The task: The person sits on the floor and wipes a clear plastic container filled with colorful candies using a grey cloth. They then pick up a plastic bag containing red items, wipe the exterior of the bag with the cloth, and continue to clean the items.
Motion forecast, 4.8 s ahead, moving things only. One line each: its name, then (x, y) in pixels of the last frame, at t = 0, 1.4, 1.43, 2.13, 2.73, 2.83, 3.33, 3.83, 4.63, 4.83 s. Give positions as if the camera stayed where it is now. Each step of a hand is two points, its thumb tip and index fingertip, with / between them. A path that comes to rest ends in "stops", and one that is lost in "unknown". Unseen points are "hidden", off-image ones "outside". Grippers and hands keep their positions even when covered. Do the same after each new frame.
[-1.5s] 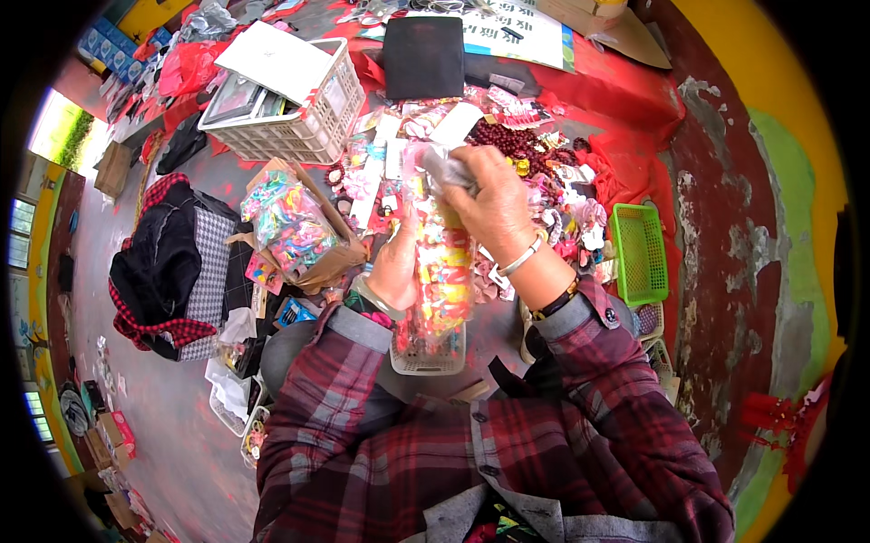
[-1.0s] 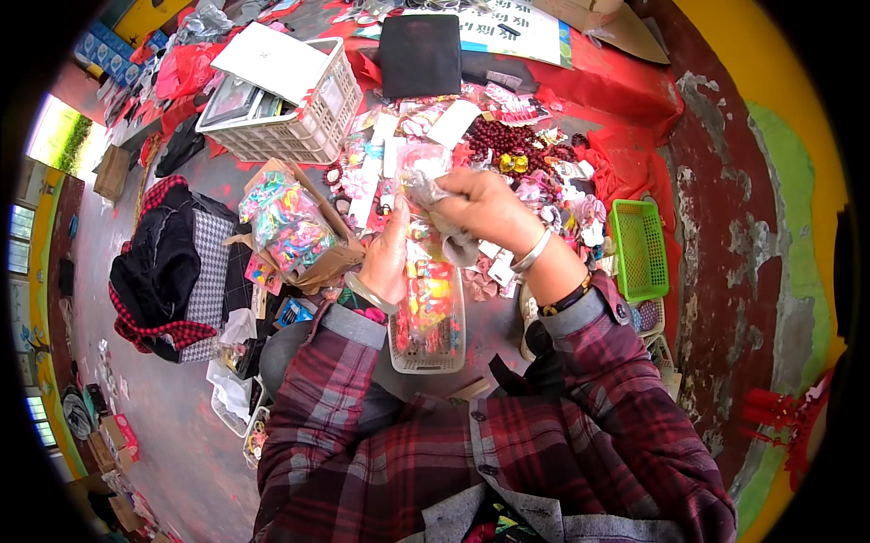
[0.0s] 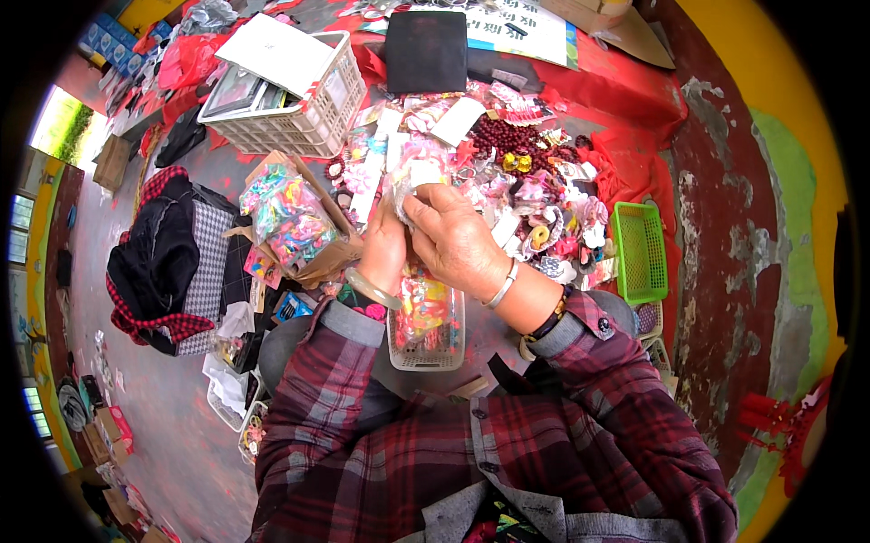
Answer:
clear packet of yellow and multicolored items: (423, 265) (420, 235) (421, 238) (432, 245) (432, 246) (438, 243) (421, 226) (426, 242) (350, 185) (426, 248)
grey cloth: (409, 193) (441, 236) (447, 211) (441, 165) (440, 183) (478, 140) (380, 246) (498, 143) (376, 265) (418, 175)
left hand: (394, 194)/(415, 185) (375, 182)/(407, 180) (374, 183)/(408, 180) (405, 195)/(438, 188) (405, 197)/(438, 189) (410, 197)/(442, 187) (374, 189)/(411, 183) (380, 183)/(421, 175) (312, 171)/(350, 157) (387, 185)/(424, 177)
right hand: (419, 227)/(405, 199) (447, 225)/(427, 208) (460, 209)/(439, 189) (464, 176)/(454, 159) (457, 185)/(447, 174) (499, 154)/(491, 137) (410, 255)/(391, 240) (511, 130)/(505, 117) (412, 280)/(371, 263) (443, 190)/(425, 159)

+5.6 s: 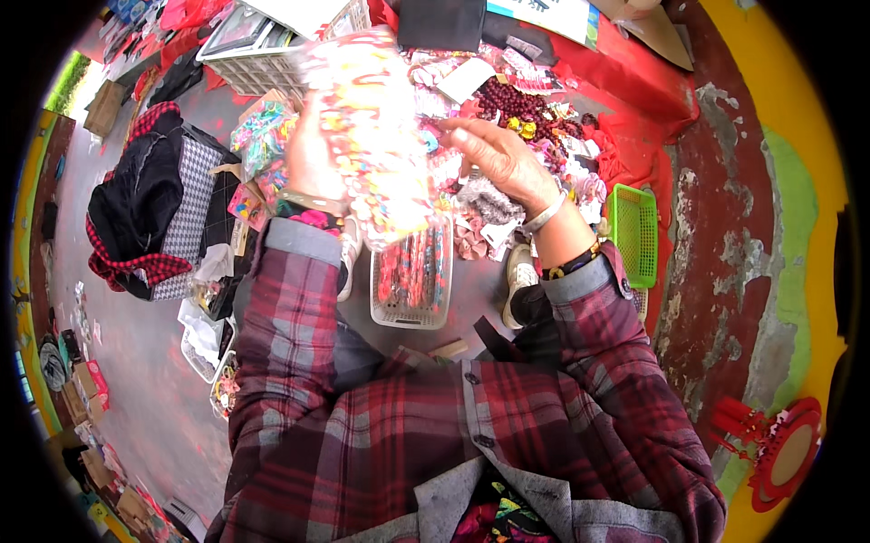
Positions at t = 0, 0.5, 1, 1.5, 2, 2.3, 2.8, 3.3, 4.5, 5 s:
clear packet of yellow and multicolored items: (372, 133) (479, 155) (479, 205) (447, 251) (441, 248) (444, 251) (442, 257) hidden hidden hidden
grey cloth: (489, 201) (504, 192) (491, 219) (452, 283) (436, 288) (438, 292) (435, 296) (443, 295) (444, 332) (450, 333)
small white plastic basket of packets: (412, 271) (412, 271) (414, 262) (413, 260) (410, 257) (413, 261) (414, 269) (410, 269) (445, 261) (445, 265)
left hand: (312, 92)/(364, 83) (418, 166)/(413, 162) (433, 310)/(447, 291) (425, 302)/(426, 298) (424, 307)/(431, 292) (410, 287)/(408, 286) (398, 270)/(390, 263) (394, 271)/(390, 259) (428, 266)/(425, 252) (407, 263)/(401, 255)
right hand: (454, 136)/(445, 132) (483, 157)/(489, 157) (474, 201)/(490, 194) (452, 262)/(455, 261) (438, 269)/(442, 265) (438, 274)/(443, 272) (439, 279)/(441, 279) (436, 279)/(442, 275) (427, 302)/(435, 296) (437, 309)/(449, 301)

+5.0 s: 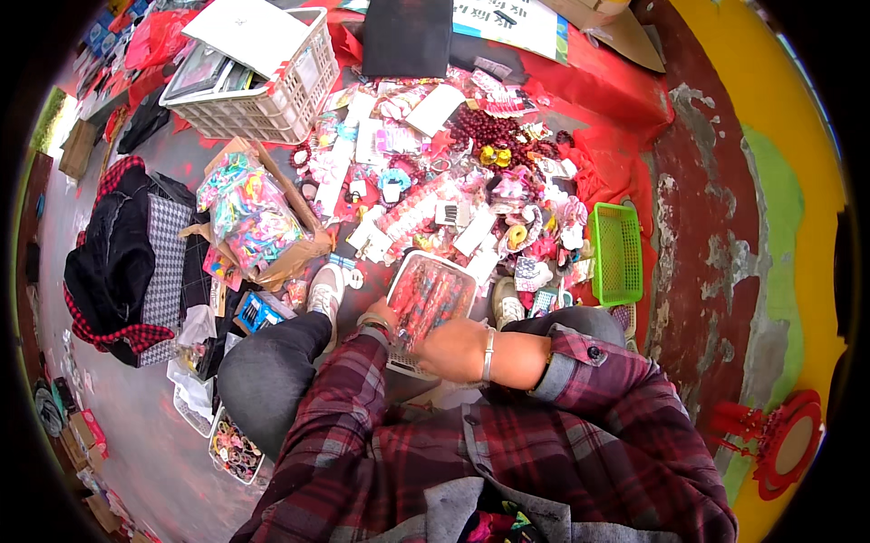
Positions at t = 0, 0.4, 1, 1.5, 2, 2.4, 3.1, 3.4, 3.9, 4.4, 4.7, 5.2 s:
grey cloth: (442, 391) (452, 285) (418, 243) (415, 222) (405, 211) (421, 211) (463, 256) (457, 270) (498, 197) (416, 282) (362, 324) (388, 266)
small white plastic basket of packets: (428, 305) (424, 315) (420, 324) stops
clear packet of red items: (415, 213) (415, 213) (415, 213) (415, 213) (400, 201) (410, 199) (387, 251) (386, 284) (381, 275) (400, 289) (383, 248) (425, 314)
left hand: (390, 306)/(384, 298) (376, 278)/(379, 275) (278, 230)/(295, 217) (273, 225)/(292, 214) (273, 227)/(293, 215) (281, 221)/(303, 209) (333, 192)/(361, 178) (351, 235)/(390, 212) (339, 235)/(392, 211) (353, 225)/(419, 212) (332, 232)/(380, 205) (381, 246)/(423, 232)
right hand: (427, 369)/(438, 358) (442, 273)/(440, 267) (423, 227)/(428, 235) (423, 209)/(424, 216) (409, 215)/(415, 213) (427, 207)/(434, 205) (432, 223)/(424, 223) (440, 218)/(427, 226) (549, 164)/(523, 156) (439, 336)/(410, 277) (372, 324)/(369, 260) (396, 249)/(407, 187)

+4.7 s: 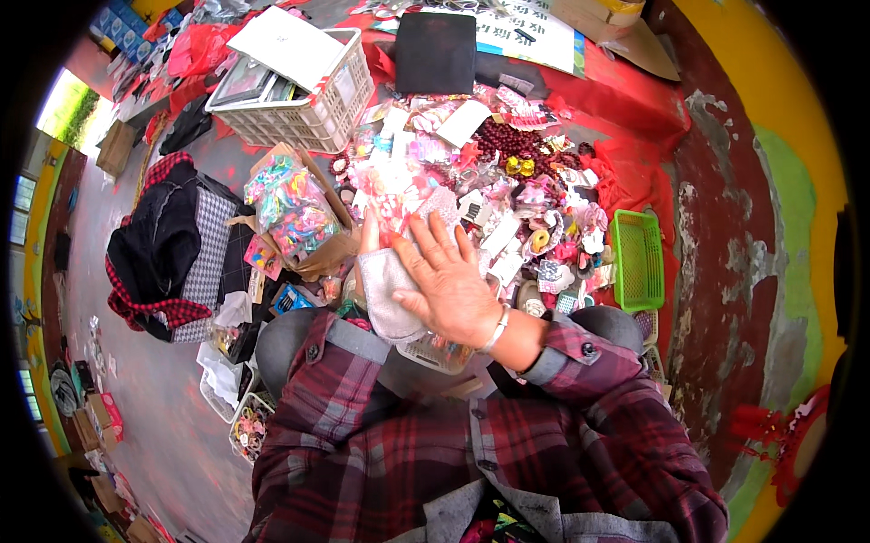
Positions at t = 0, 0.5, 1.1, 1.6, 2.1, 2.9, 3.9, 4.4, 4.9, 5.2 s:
grey cloth: (389, 293) (413, 244) (425, 206) (396, 270) (407, 277) (416, 231) (405, 266) (424, 238) (422, 240) (406, 244)
clear packet of red items: (408, 224) (440, 279) (448, 271) (428, 213) (425, 216) (399, 225) (358, 204) (372, 220) (444, 279) (419, 267)
left hand: (366, 219)/(408, 197) (408, 229)/(444, 219) (419, 213)/(458, 206) (382, 207)/(421, 193) (369, 202)/(410, 196) (357, 205)/(390, 192) (327, 191)/(359, 176) (326, 191)/(370, 170) (412, 227)/(449, 213) (361, 244)/(409, 207)
right hand: (397, 294)/(397, 237) (420, 229)/(429, 177) (428, 199)/(435, 146) (400, 279)/(380, 229) (413, 258)/(394, 217) (425, 214)/(404, 212) (399, 309)/(382, 272) (450, 307)/(413, 253) (425, 224)/(430, 169) (395, 291)/(397, 227)

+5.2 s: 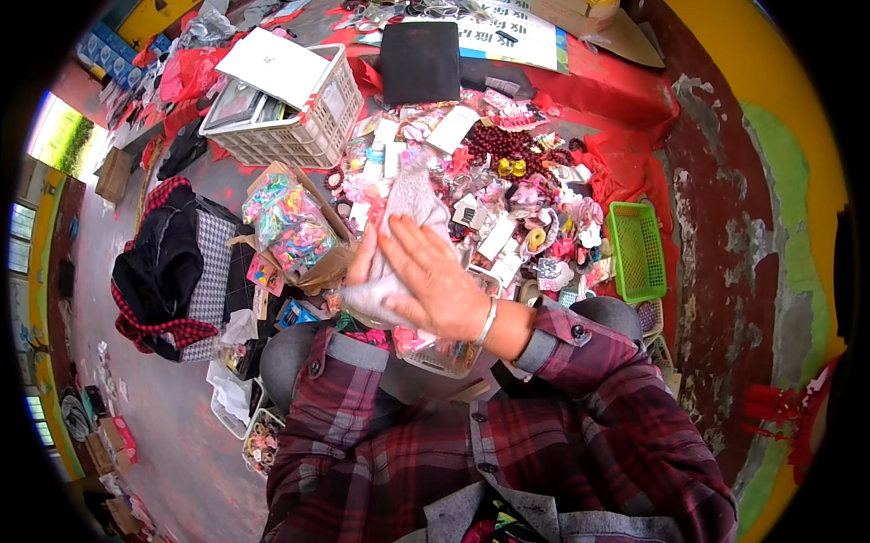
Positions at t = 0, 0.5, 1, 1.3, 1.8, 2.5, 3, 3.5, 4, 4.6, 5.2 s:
grey cloth: (397, 251) (396, 256) (421, 236) (483, 186) (463, 202) (460, 232) (470, 240) (481, 208) (394, 249) (397, 251) (381, 261)
clear packet of red items: (408, 271) (420, 287) (431, 287) (420, 274) (414, 269) (423, 271) (415, 273) (411, 261) (383, 251) (386, 254) (371, 241)
left hand: (353, 254)/(396, 215) (375, 239)/(400, 224) (399, 245)/(434, 235) (374, 235)/(420, 219) (385, 229)/(420, 213) (393, 227)/(425, 208) (380, 227)/(423, 216) (377, 231)/(405, 205) (355, 218)/(389, 197) (357, 217)/(394, 194) (333, 211)/(367, 188)
right hand: (389, 297)/(387, 235) (402, 259)/(403, 200) (436, 201)/(441, 171) (507, 145)/(483, 151) (463, 184)/(454, 157) (451, 196)/(448, 188) (452, 206)/(447, 198) (484, 164)/(484, 153) (399, 268)/(407, 211) (412, 263)/(399, 220) (392, 280)/(381, 234)

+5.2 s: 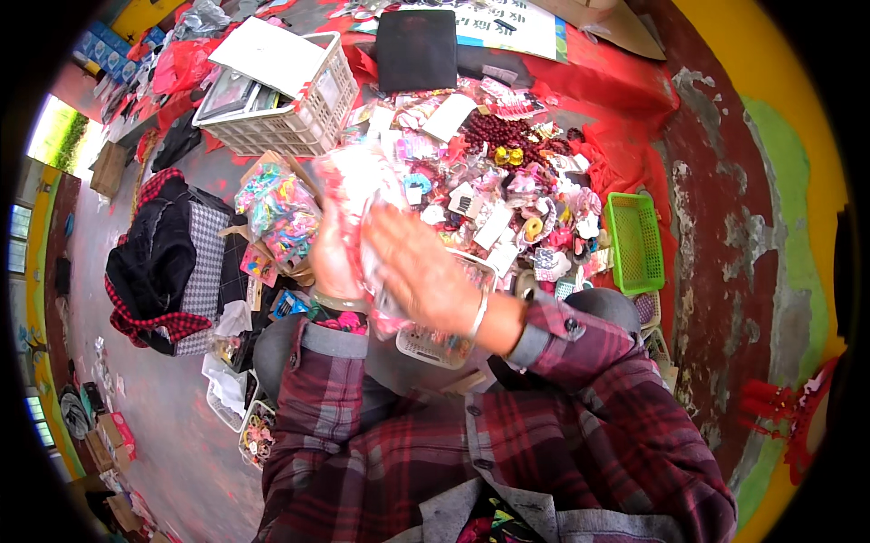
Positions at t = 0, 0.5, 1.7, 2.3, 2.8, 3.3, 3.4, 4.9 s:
grey cloth: (374, 251) (432, 208) (442, 229) (427, 247) (425, 189) (445, 208) (458, 191) (423, 246)
clear packet of red items: (364, 231) (433, 273) (341, 226) (355, 206) (304, 197) (331, 199) (325, 196) (334, 199)
left hand: (326, 200)/(361, 177) (390, 218)/(427, 203) (278, 204)/(312, 171) (338, 207)/(366, 181) (319, 198)/(343, 175) (334, 210)/(364, 182) (328, 208)/(357, 179) (354, 209)/(381, 187)
right hand: (386, 270)/(374, 223) (427, 184)/(426, 145) (439, 181)/(420, 179) (401, 218)/(390, 212) (422, 207)/(415, 166) (450, 167)/(444, 159) (484, 141)/(456, 159) (414, 211)/(426, 192)

